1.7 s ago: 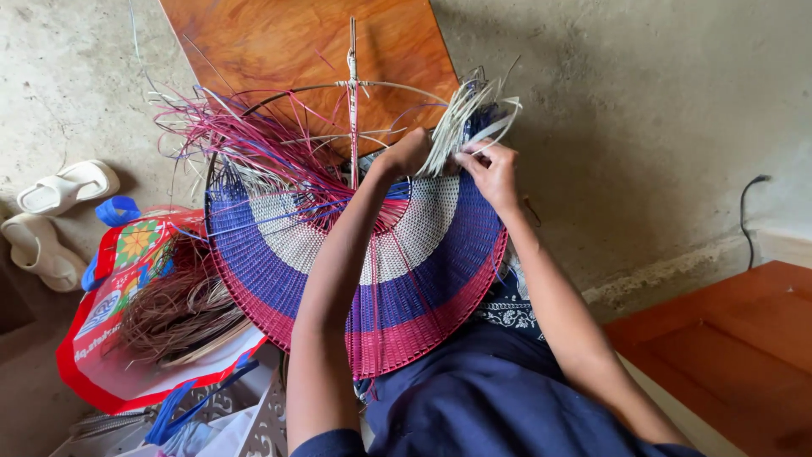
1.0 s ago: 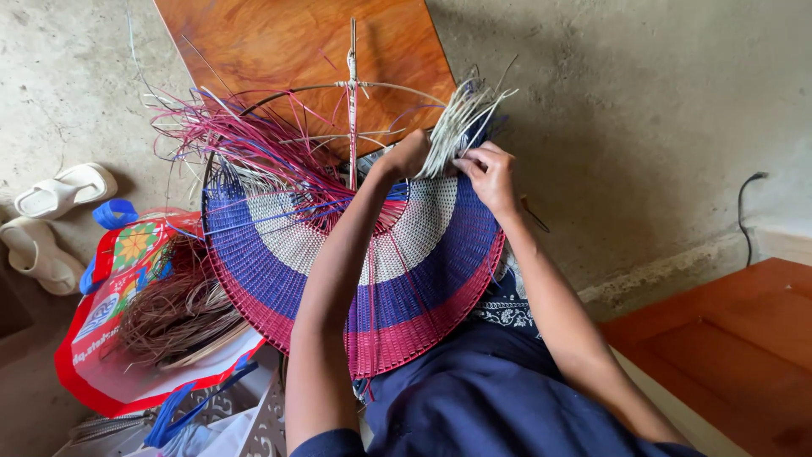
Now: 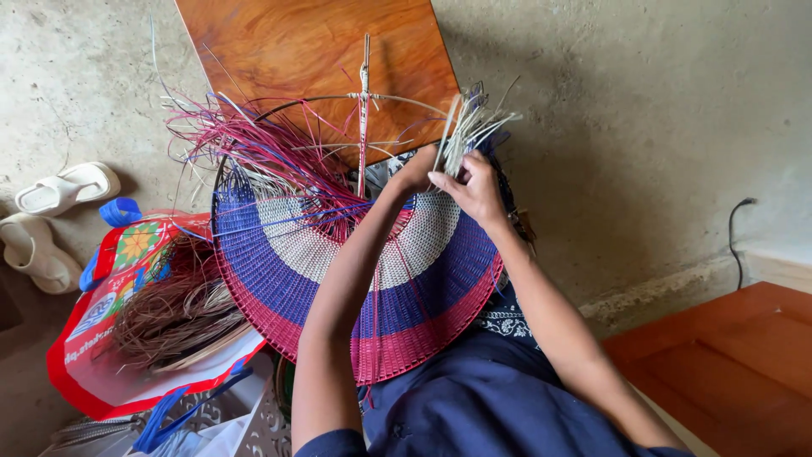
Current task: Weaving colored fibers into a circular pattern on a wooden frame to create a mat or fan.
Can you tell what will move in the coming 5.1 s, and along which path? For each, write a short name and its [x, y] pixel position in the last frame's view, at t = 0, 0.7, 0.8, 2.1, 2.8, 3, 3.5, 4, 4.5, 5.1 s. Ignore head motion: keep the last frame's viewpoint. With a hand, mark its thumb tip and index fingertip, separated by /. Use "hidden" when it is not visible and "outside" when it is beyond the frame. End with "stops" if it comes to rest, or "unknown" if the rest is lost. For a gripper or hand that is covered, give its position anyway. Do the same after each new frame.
bundle of white fibers: [464, 133] [469, 124] [470, 122] [557, 150] [524, 153] [474, 171] [447, 170] [449, 185] [451, 204] [403, 230]
left hand: [453, 174]/[446, 171] [461, 162]/[445, 159] [460, 158]/[444, 154] [441, 66]/[435, 78] [524, 261]/[509, 232] [470, 270]/[475, 294] [421, 336]/[435, 344] [410, 331]/[424, 337] [487, 337]/[485, 305] [344, 405]/[358, 408]
right hand: [431, 175]/[454, 171] [464, 151]/[457, 167] [464, 155]/[457, 167] [656, 275]/[614, 287] [517, 167]/[494, 174] [499, 51]/[491, 59] outside/[469, 15] [530, 13]/[511, 48] [505, 109]/[471, 150] [436, 103]/[438, 108]

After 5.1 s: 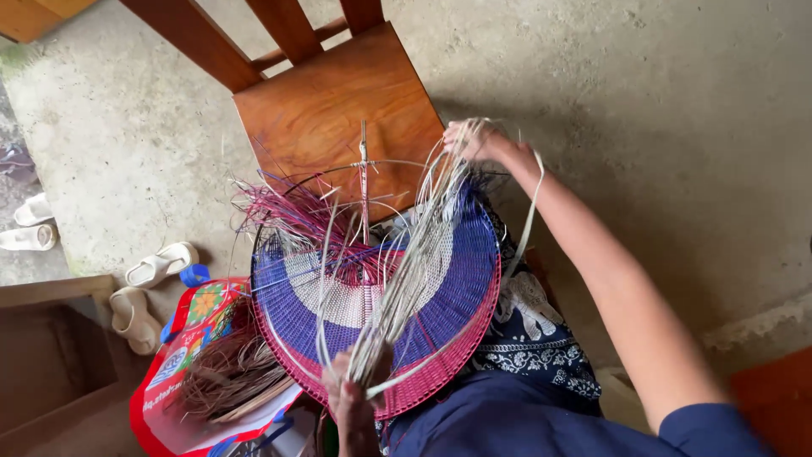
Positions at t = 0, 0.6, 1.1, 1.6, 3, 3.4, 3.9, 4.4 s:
round woven fan on hoop frame: [373, 298] [373, 298] [373, 298] [373, 298] [375, 282] [372, 277] [374, 272] [372, 280]
bundle of white fibers: [416, 254] [417, 245] [421, 231] [394, 240] [440, 249] [433, 229] [439, 242] [433, 248]
left hand: [355, 383]/[371, 394] [374, 306]/[398, 309] [401, 329]/[422, 345] [382, 388]/[379, 379] [464, 217]/[461, 219] [399, 103]/[390, 105] [465, 217]/[466, 215] [469, 225]/[469, 223]
right hand: [445, 155]/[448, 159] [433, 197]/[422, 187] [433, 106]/[420, 120] [459, 59]/[463, 75] [412, 330]/[406, 318] [416, 329]/[409, 313] [417, 333]/[409, 321] [494, 248]/[491, 237]

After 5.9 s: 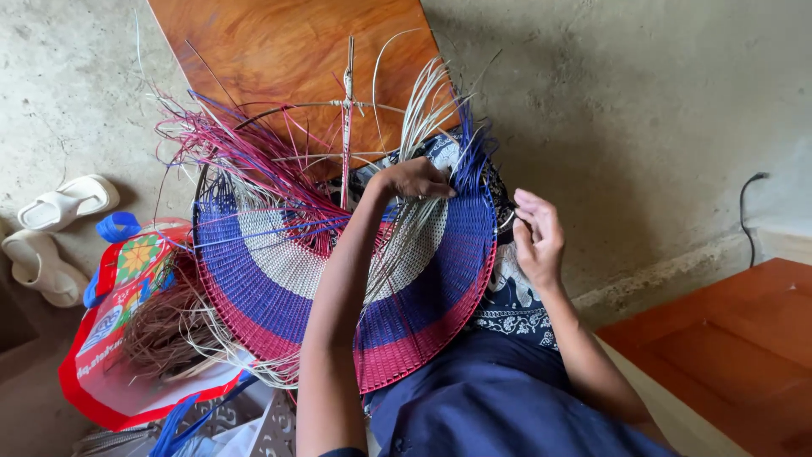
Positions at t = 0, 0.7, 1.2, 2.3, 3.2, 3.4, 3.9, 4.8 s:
bundle of blue fibers: [472, 152] [472, 152] [464, 151] [469, 159] [488, 135] [467, 155] stops
right hand: [515, 222]/[521, 207] [680, 102]/[658, 80] [483, 177]/[478, 174] [475, 196]/[475, 186] [469, 169]/[473, 155] [464, 193]/[476, 171] [453, 215]/[463, 206] [456, 203]/[468, 209]

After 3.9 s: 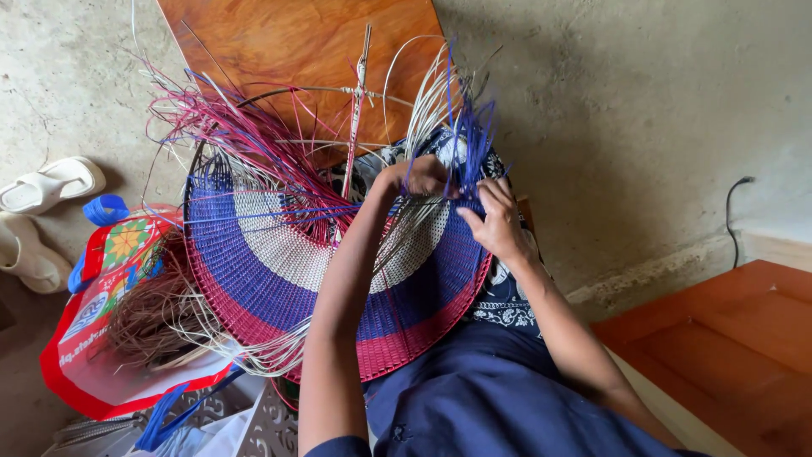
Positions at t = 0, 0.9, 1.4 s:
right hand: [459, 207]/[469, 198] [464, 194]/[475, 201] [468, 180]/[479, 189]

